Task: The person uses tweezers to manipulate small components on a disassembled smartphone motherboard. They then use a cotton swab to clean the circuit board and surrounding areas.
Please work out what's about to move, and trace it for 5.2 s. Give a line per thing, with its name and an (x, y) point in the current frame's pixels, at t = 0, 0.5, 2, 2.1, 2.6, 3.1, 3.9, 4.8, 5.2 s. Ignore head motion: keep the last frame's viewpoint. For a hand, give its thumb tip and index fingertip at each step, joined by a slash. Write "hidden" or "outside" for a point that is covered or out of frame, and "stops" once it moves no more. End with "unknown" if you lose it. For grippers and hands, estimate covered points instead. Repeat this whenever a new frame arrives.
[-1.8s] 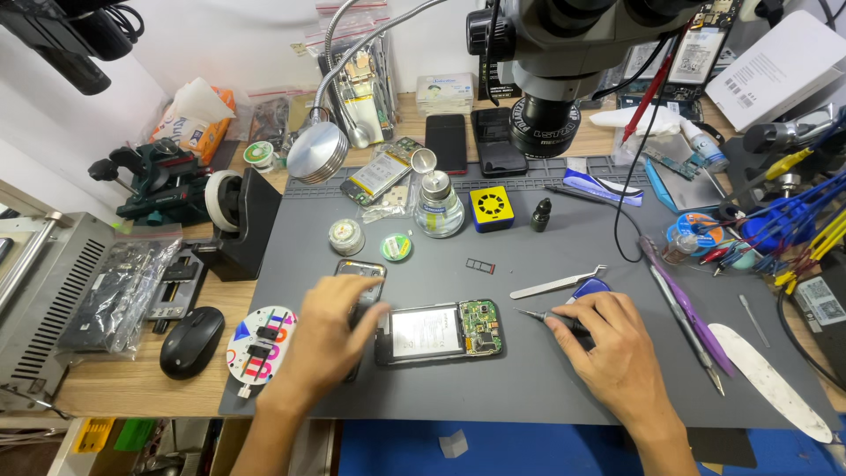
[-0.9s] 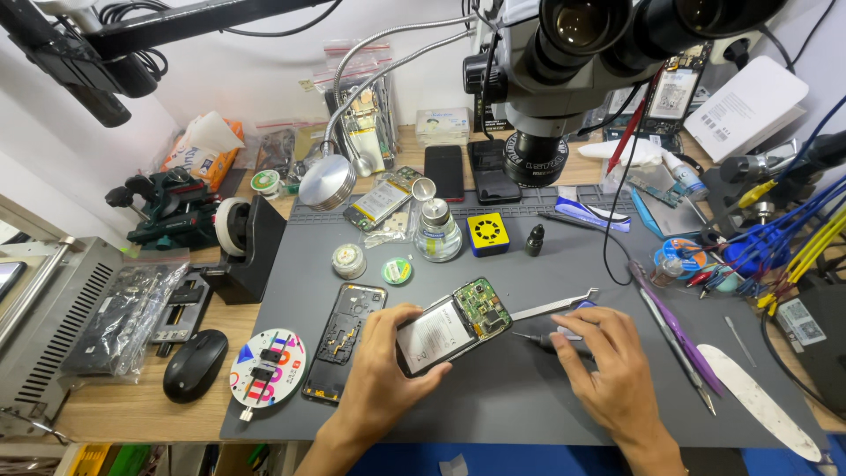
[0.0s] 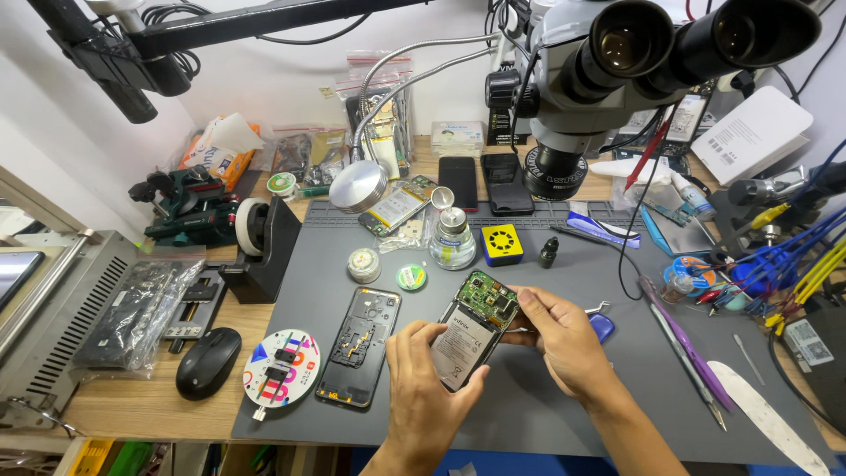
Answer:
opened smartphone with green motherboard: (471, 332) (464, 369) (454, 365) (454, 365) (450, 352) (446, 351) (453, 353) (451, 359) (450, 360)
left hand: (483, 374)/(445, 336) (424, 324)/(486, 332) (412, 324)/(472, 322) (412, 324)/(471, 323) (419, 332)/(469, 325) (419, 335)/(469, 329) (433, 340)/(469, 328) (432, 340)/(467, 330) (438, 345)/(470, 324)
right hand: (525, 300)/(496, 299) (502, 304)/(477, 313) (505, 323)/(491, 310) (505, 324)/(491, 312) (541, 303)/(525, 340) (508, 307)/(498, 349) (509, 327)/(493, 364) (460, 395)/(493, 393) (456, 392)/(490, 386)

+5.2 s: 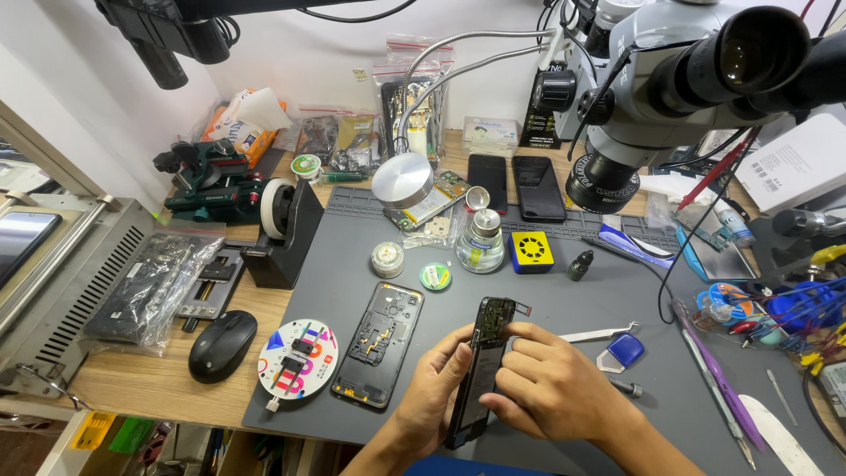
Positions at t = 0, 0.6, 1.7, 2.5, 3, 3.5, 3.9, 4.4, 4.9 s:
opened smartphone with green motherboard: (480, 372) (478, 372) (483, 366) (474, 356) (476, 358) (474, 353) (475, 349) (464, 353) (456, 358)
left hand: (468, 354)/(498, 333) (473, 353)/(495, 328) (470, 373)/(483, 326) (505, 400)/(458, 322) (509, 402)/(462, 323) (505, 398)/(456, 321) (499, 394)/(460, 318) (430, 327)/(484, 317) (424, 326)/(471, 321)
right hand: (485, 406)/(520, 402) (470, 408)/(509, 394) (526, 336)/(519, 338) (481, 350)/(484, 346) (485, 350)/(486, 347) (490, 350)/(486, 341) (489, 352)/(476, 337) (547, 327)/(536, 318) (601, 395)/(607, 384)

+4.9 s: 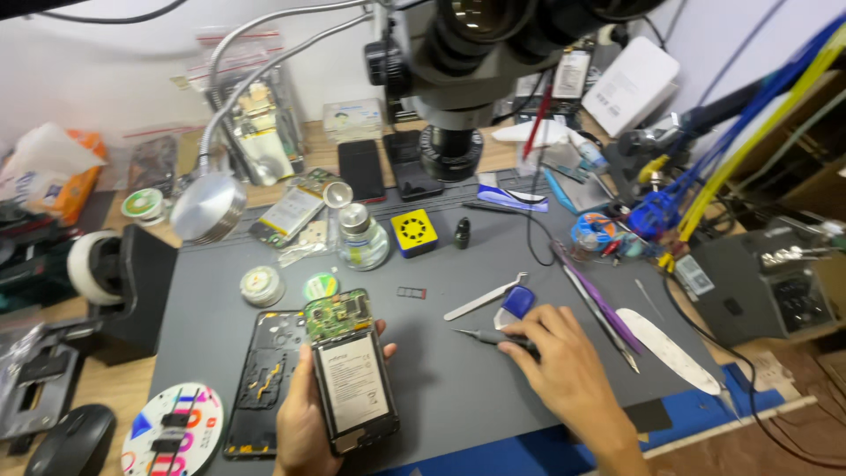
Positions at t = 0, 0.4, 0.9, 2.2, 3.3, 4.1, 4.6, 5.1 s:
opened smartphone with green motherboard: (352, 372) (357, 379) (361, 383) (358, 384) (391, 406) (400, 398) (327, 349) (326, 351)
curved metal tweezers: (484, 299) (484, 299) (448, 288) (457, 308) (454, 306) (459, 301) (448, 307) (455, 310)
gray precision screwdriver: (500, 338) (540, 273) (533, 268) stops
left hand: (305, 353)/(361, 327) (312, 359)/(367, 333) (318, 357)/(378, 332) (318, 357)/(378, 333) (364, 368)/(425, 365) (294, 354)/(381, 351) (261, 366)/(303, 319) (327, 362)/(329, 318)
right hand: (504, 354)/(507, 341) (546, 293)/(553, 277) (474, 293)/(467, 287) (446, 319)/(450, 312) (442, 316)/(437, 312) (448, 295)/(431, 300) (437, 309)/(419, 289) (436, 317)/(427, 300)

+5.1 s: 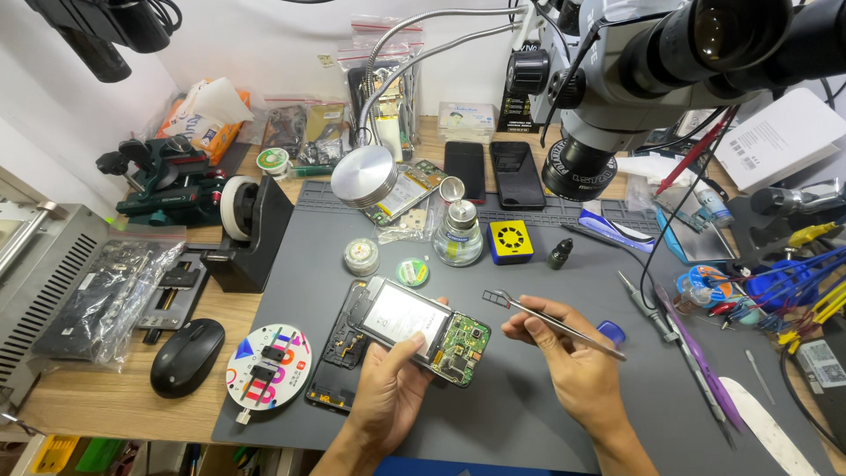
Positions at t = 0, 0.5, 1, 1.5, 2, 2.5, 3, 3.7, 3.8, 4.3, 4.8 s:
curved metal tweezers: (563, 327) (557, 333) (549, 341) (546, 341) (543, 334) (543, 320) (548, 321) (543, 318) (543, 317) (542, 320) (553, 316)
right hand: (532, 329)/(523, 309) (523, 340)/(507, 335) (512, 351)/(499, 339) (512, 352)/(498, 343) (515, 347)/(494, 347) (518, 339)/(496, 345) (520, 340)/(502, 342) (518, 337)/(504, 338) (518, 337)/(506, 337) (516, 339)/(500, 344) (526, 332)/(513, 333)

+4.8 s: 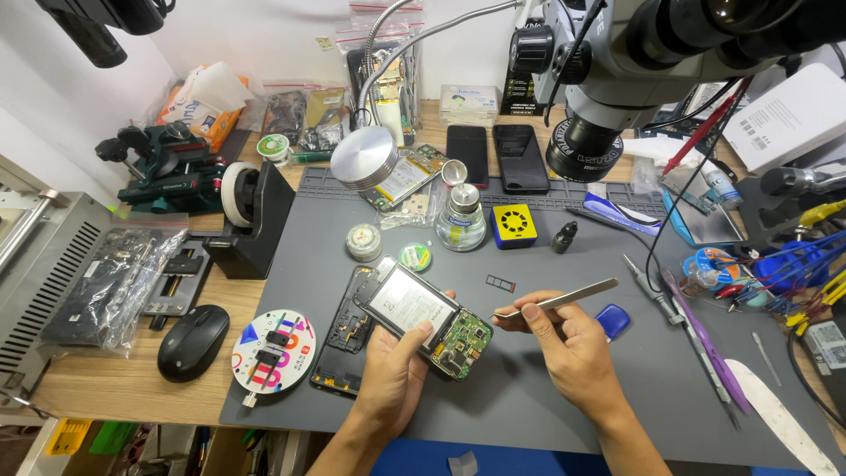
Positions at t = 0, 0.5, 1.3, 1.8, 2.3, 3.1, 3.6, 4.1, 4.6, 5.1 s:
opened smartphone with green motherboard: (423, 317) (421, 314) (421, 314) (416, 308) (478, 313) (454, 341) stops
curved metal tweezers: (556, 299) (572, 298) (572, 298) (525, 355) (591, 336) (539, 339) (488, 364) (490, 359) (474, 368) (550, 349)
left hand: (431, 329)/(431, 292) (426, 325)/(425, 287) (424, 323)/(428, 290) (417, 325)/(419, 284) (371, 315)/(471, 309) (427, 324)/(486, 320) (423, 328)/(471, 332) (424, 329)/(474, 326) (421, 328)/(478, 318) (416, 328)/(475, 315)
right hand: (529, 315)/(516, 316) (544, 310)/(530, 309) (545, 310)/(532, 309) (496, 348)/(482, 327) (563, 318)/(548, 294) (520, 344)/(514, 308) (467, 356)/(453, 338) (466, 353)/(451, 332) (459, 359)/(445, 338) (521, 342)/(519, 322)

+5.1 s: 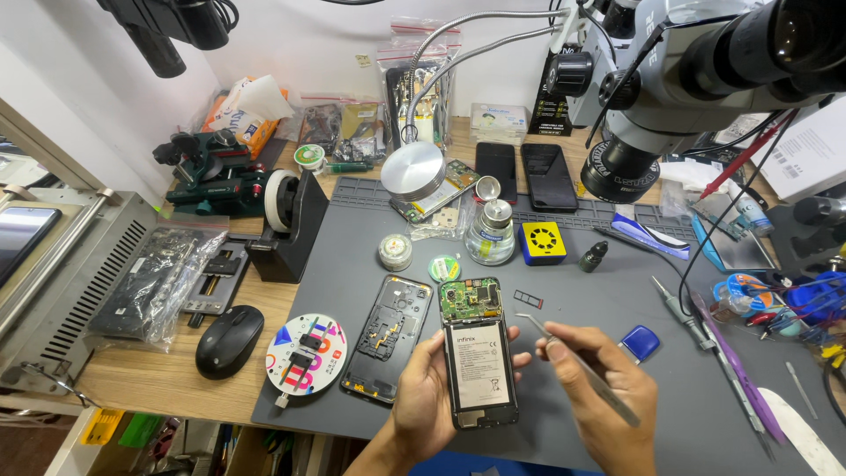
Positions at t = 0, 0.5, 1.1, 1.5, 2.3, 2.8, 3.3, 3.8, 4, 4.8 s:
opened smartphone with green motherboard: (478, 353) (480, 358) (485, 364) (487, 362) (491, 373) (493, 371) (495, 371) (492, 381) stops
curved metal tweezers: (582, 365) (615, 356) (607, 327) (594, 316) (620, 324) (610, 319) (593, 313) (613, 304) (596, 294) (576, 293)
left hand: (447, 338)/(504, 328) (447, 341)/(507, 332) (454, 344)/(513, 338) (458, 343)/(514, 337) (463, 349)/(522, 352) (464, 348)/(522, 350) (466, 349)/(522, 348) (468, 351)/(528, 363) stops
right hand: (553, 357)/(549, 337) (585, 351)/(574, 331) (564, 323)/(555, 307) (561, 318)/(560, 311) (579, 326)/(585, 312) (569, 321)/(582, 309) (560, 319)/(567, 308) (571, 314)/(578, 301) (556, 313)/(561, 299) (541, 315)/(541, 305)

